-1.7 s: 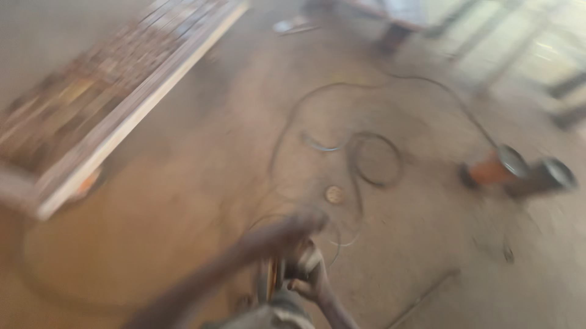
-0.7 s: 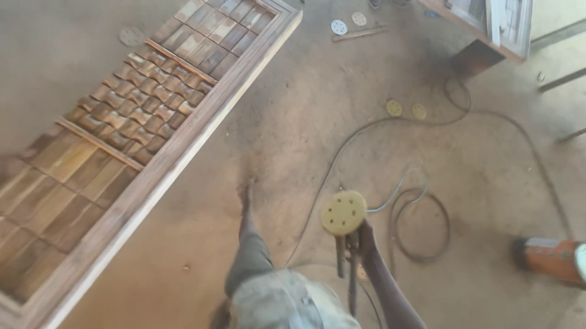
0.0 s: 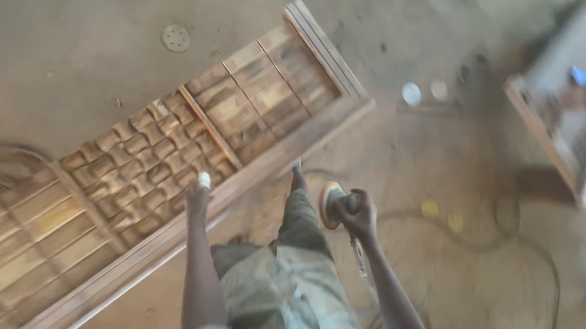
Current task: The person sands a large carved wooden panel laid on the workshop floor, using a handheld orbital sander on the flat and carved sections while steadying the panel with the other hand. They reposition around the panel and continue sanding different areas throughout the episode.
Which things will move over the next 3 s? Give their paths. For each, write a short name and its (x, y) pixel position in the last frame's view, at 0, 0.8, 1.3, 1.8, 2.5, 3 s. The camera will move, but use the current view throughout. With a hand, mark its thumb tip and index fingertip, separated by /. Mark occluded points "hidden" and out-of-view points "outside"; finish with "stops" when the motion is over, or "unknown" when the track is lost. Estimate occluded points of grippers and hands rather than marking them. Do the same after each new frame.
handheld orbital sander: (337, 206) (262, 77) (199, 82) (202, 93) (249, 148) (248, 147)
left hand: (206, 179)/(205, 172) (195, 152)/(173, 164) (191, 142)/(169, 153) (188, 140)/(168, 153) (198, 147)/(175, 160) (199, 146)/(180, 159)
right hand: (334, 202)/(352, 188) (260, 79)/(256, 63) (196, 85)/(191, 69) (205, 99)/(198, 84) (252, 158)/(244, 151) (253, 155)/(247, 150)

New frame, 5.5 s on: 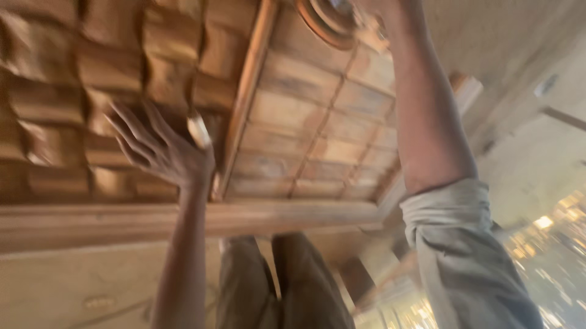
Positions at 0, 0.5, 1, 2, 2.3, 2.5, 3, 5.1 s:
handheld orbital sander: hidden (422, 67) (382, 61) (330, 36) (311, 27) (299, 8) (367, 39) (343, 64)
left hand: (209, 93)/(123, 71) (211, 102)/(123, 78) (199, 109)/(122, 82) (187, 108)/(117, 95) (200, 107)/(133, 93) (200, 106)/(135, 87) (201, 111)/(136, 94) (205, 114)/(128, 93)

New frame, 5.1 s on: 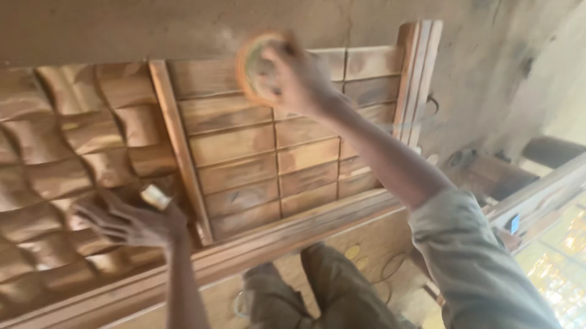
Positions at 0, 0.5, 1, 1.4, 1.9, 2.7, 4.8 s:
handheld orbital sander: (267, 69) (272, 59) (276, 50) (375, 85) (221, 64) (240, 165) (248, 188)
left hand: (163, 169)/(86, 181) (135, 179)/(81, 191) (141, 181)/(85, 186) (143, 177)/(86, 184) (170, 162)/(108, 175) (159, 164)/(111, 170) unknown

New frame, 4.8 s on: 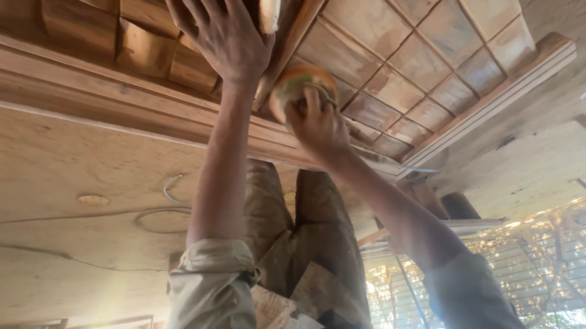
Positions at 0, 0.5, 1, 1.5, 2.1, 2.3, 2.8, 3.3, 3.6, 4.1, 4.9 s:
handheld orbital sander: (305, 95) (341, 45) (332, 56) (324, 66) (325, 69) (340, 49) outside (317, 119) (443, 4) (467, 13) (372, 116)
right hand: (298, 114)/(299, 109) (327, 52)/(343, 38) unknown

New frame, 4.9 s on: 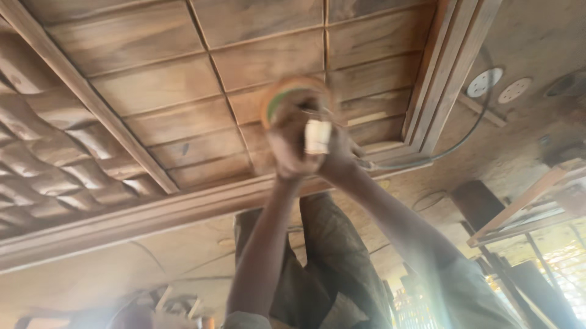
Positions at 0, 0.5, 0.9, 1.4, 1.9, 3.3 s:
handheld orbital sander: (299, 110) (354, 46) (359, 19) (272, 32) (266, 57) hidden
left hand: (327, 127)/(324, 113) (402, 48)/(402, 22) (428, 17)/outside (311, 26)/(304, 1) (302, 47)/(300, 27) unknown
right hand: (301, 137)/(303, 113) (359, 70)/(372, 43) (365, 52)/(378, 22) (296, 55)/(304, 28) (286, 60)/(290, 46) (240, 107)/(234, 80)

